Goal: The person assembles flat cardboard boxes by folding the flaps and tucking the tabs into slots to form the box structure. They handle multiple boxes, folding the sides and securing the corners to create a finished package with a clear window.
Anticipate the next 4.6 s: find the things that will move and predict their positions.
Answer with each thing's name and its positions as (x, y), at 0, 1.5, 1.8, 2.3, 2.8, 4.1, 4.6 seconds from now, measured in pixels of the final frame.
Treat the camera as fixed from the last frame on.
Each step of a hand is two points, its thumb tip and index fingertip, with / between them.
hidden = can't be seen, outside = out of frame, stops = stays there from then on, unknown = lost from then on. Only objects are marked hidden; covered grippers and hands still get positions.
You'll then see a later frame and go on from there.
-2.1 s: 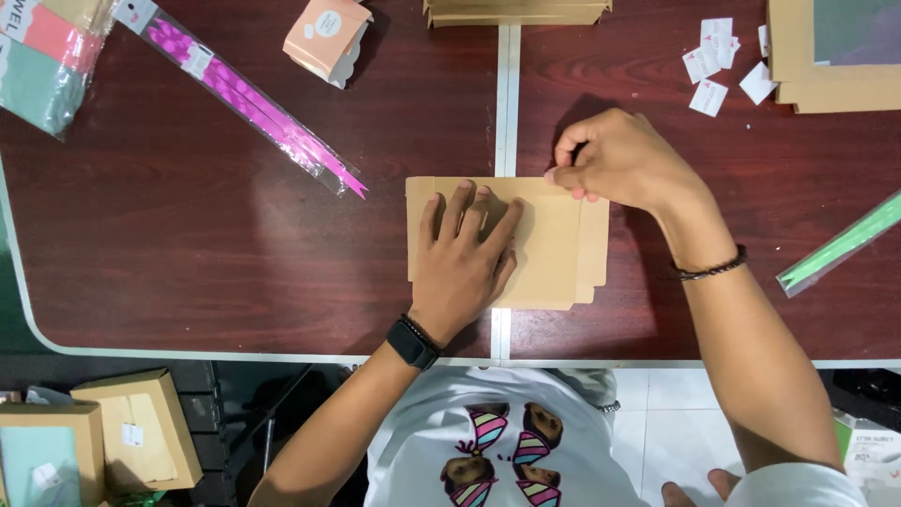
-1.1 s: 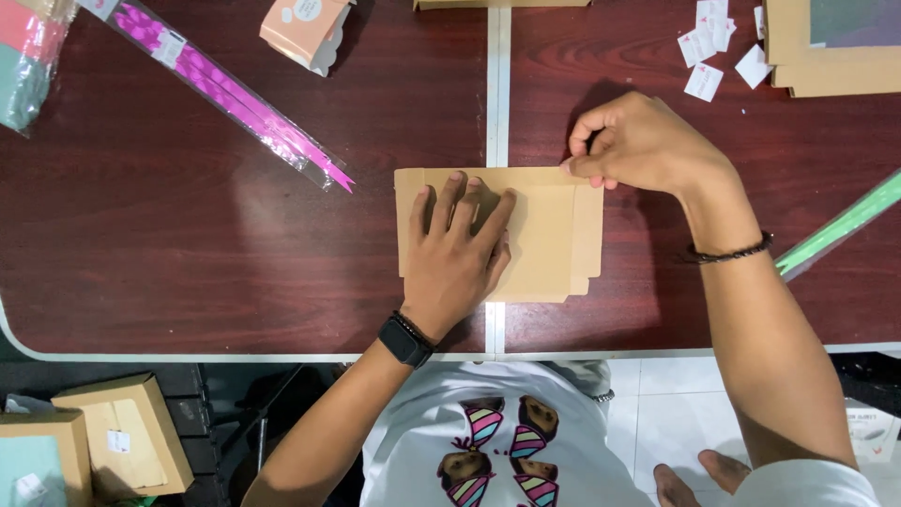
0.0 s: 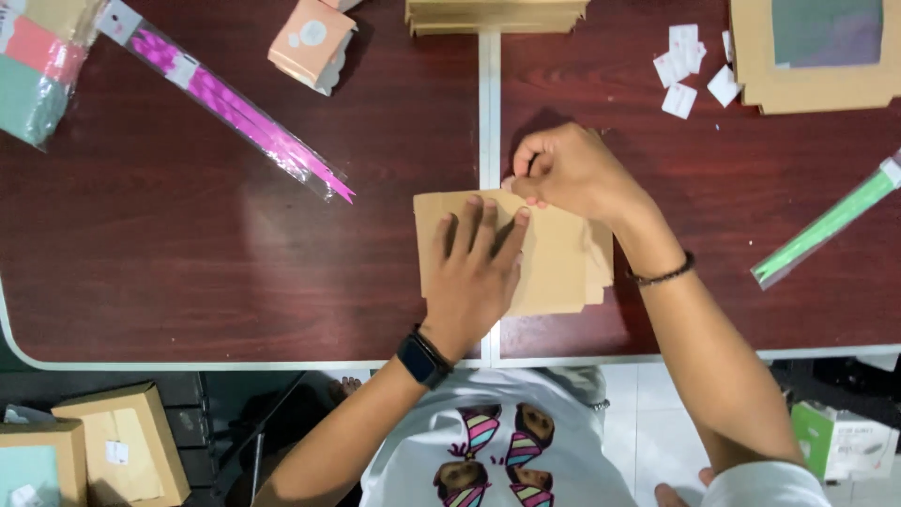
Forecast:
brown cardboard box blank with clear window: (514, 252) (537, 256) (541, 254) (538, 257) (535, 255) (489, 231) (490, 231)
left hand: (515, 251)/(525, 215) (535, 258)/(547, 227) (537, 257)/(546, 230) (539, 255)/(551, 222) (537, 254)/(549, 222) (492, 233)/(500, 195) (491, 235)/(496, 193)
right hand: (516, 188)/(516, 180) (494, 201)/(494, 199) (476, 197)/(479, 198) (543, 203)/(540, 197) (514, 200)/(511, 198) (566, 179)/(567, 177) (544, 165)/(555, 170)

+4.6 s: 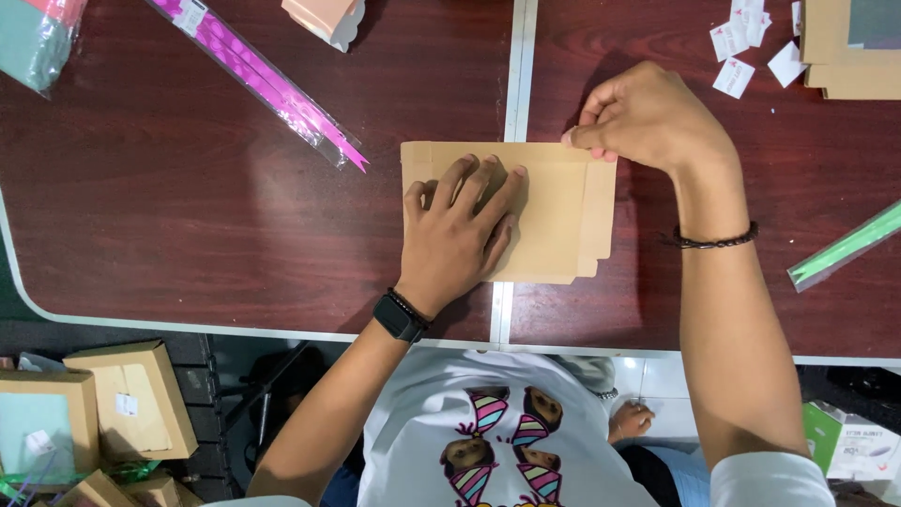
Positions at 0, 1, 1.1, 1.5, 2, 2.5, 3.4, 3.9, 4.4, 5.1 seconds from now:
brown cardboard box blank with clear window: (508, 211) (507, 211) (507, 209) (505, 211) (506, 211) (505, 212) (506, 214) (507, 212) (491, 213) (502, 245)
left hand: (509, 216)/(518, 171) (507, 212)/(516, 168) (506, 212)/(515, 167) (506, 211)/(514, 167) (509, 212)/(520, 170) (508, 212)/(519, 175) (507, 209)/(523, 168) (509, 212)/(518, 179) (468, 211)/(465, 151) (467, 173)/(470, 164)
right hand: (574, 142)/(584, 149) (590, 148)/(597, 149) (585, 149)/(587, 149) (551, 144)/(553, 148) (555, 149)/(557, 147) (482, 153)/(492, 153) (522, 147)/(526, 146) (468, 145)/(479, 142) (567, 197)/(563, 150) (563, 185)/(557, 181)

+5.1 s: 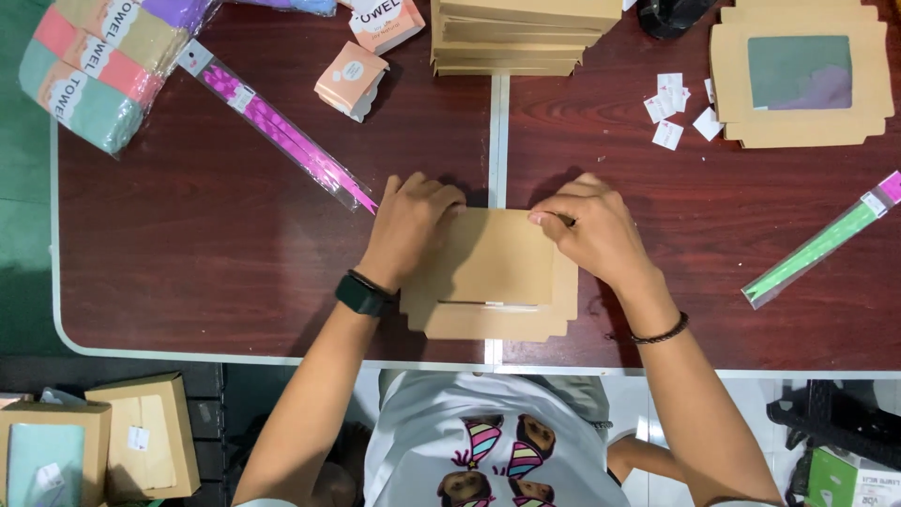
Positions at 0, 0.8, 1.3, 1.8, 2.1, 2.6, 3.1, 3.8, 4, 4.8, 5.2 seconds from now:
left hand: (458, 211)/(461, 204) (515, 255)/(515, 220) (514, 253)/(516, 219) (514, 251)/(515, 216) (514, 251)/(516, 217) (516, 255)/(517, 221) (517, 253)/(519, 218) (519, 256)/(519, 219) (518, 256)/(511, 220) (531, 257)/(519, 223) (529, 254)/(518, 223)
right hand: (539, 220)/(533, 216) (564, 212)/(561, 210) (546, 207)/(540, 201) (539, 209)/(533, 205) (518, 207)/(515, 205) (558, 209)/(553, 205) (517, 208)/(514, 206) (552, 209)/(545, 202) (527, 208)/(523, 203) (521, 214)/(518, 211) (502, 212)/(500, 205)

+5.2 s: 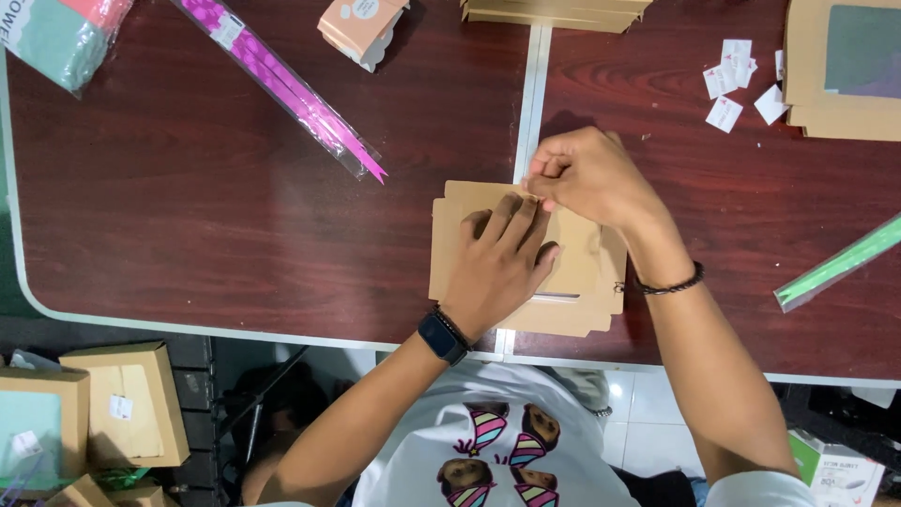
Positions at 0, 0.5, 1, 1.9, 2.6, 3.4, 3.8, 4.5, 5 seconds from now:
brown cardboard box blank with clear window: (528, 258) (529, 259) (527, 257) (528, 259) (530, 257) (490, 246) (503, 247) (508, 197) (518, 179)
left hand: (557, 244)/(548, 208) (552, 247)/(544, 211) (550, 245)/(541, 218) (549, 246)/(544, 220) (545, 241)/(535, 220) (463, 301)/(473, 197) (435, 231)/(457, 186) (444, 144)/(443, 141) (420, 182)/(434, 151)
right hand: (530, 193)/(527, 185) (496, 188)/(497, 185) (498, 185)/(497, 185) (491, 187)/(492, 188) (493, 171)/(493, 163) (528, 295)/(527, 193) (551, 262)/(548, 197) (579, 171)/(597, 129) (588, 173)/(596, 156)

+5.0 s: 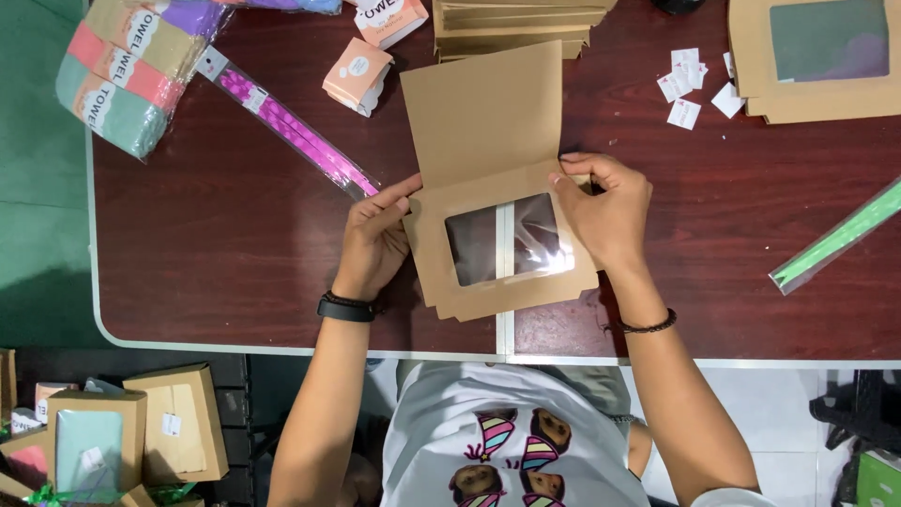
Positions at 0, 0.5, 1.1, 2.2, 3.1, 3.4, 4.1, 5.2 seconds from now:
brown cardboard box blank with clear window: (493, 190) (489, 206) (484, 189) (473, 261) (466, 257) (465, 260) (467, 255) (452, 182)
left hand: (408, 201)/(418, 174) (437, 198)/(434, 173) (424, 208)/(431, 195) (479, 201)/(495, 170) (492, 188)/(499, 189) (491, 212)/(492, 213) (484, 205)/(486, 188) (532, 127)/(522, 108)
right hand: (556, 179)/(559, 163) (553, 191)/(561, 173) (568, 163)/(571, 145) (531, 193)/(526, 175) (535, 192)/(534, 199) (532, 208)/(528, 210) (531, 203)/(539, 180) (547, 138)/(543, 108)

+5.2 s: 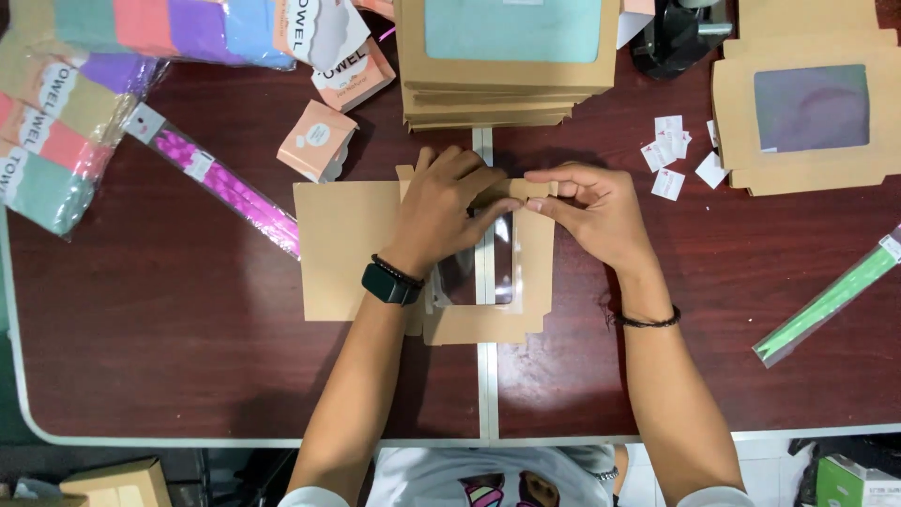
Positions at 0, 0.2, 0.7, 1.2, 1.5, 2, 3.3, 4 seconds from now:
brown cardboard box blank with clear window: (428, 256) (421, 253) (420, 269) (434, 298) stops
left hand: (515, 199)/(503, 177) (516, 206)/(504, 174) (507, 188)/(505, 175) (491, 197)/(485, 213) (502, 197)/(487, 218) (503, 195)/(488, 218) (505, 200)/(485, 219) (503, 201)/(480, 220)
right hand: (531, 207)/(527, 177) (537, 204)/(535, 172) (532, 193)/(528, 182) (517, 195)/(517, 191) (521, 196)/(518, 194) (517, 202)/(518, 199) stops

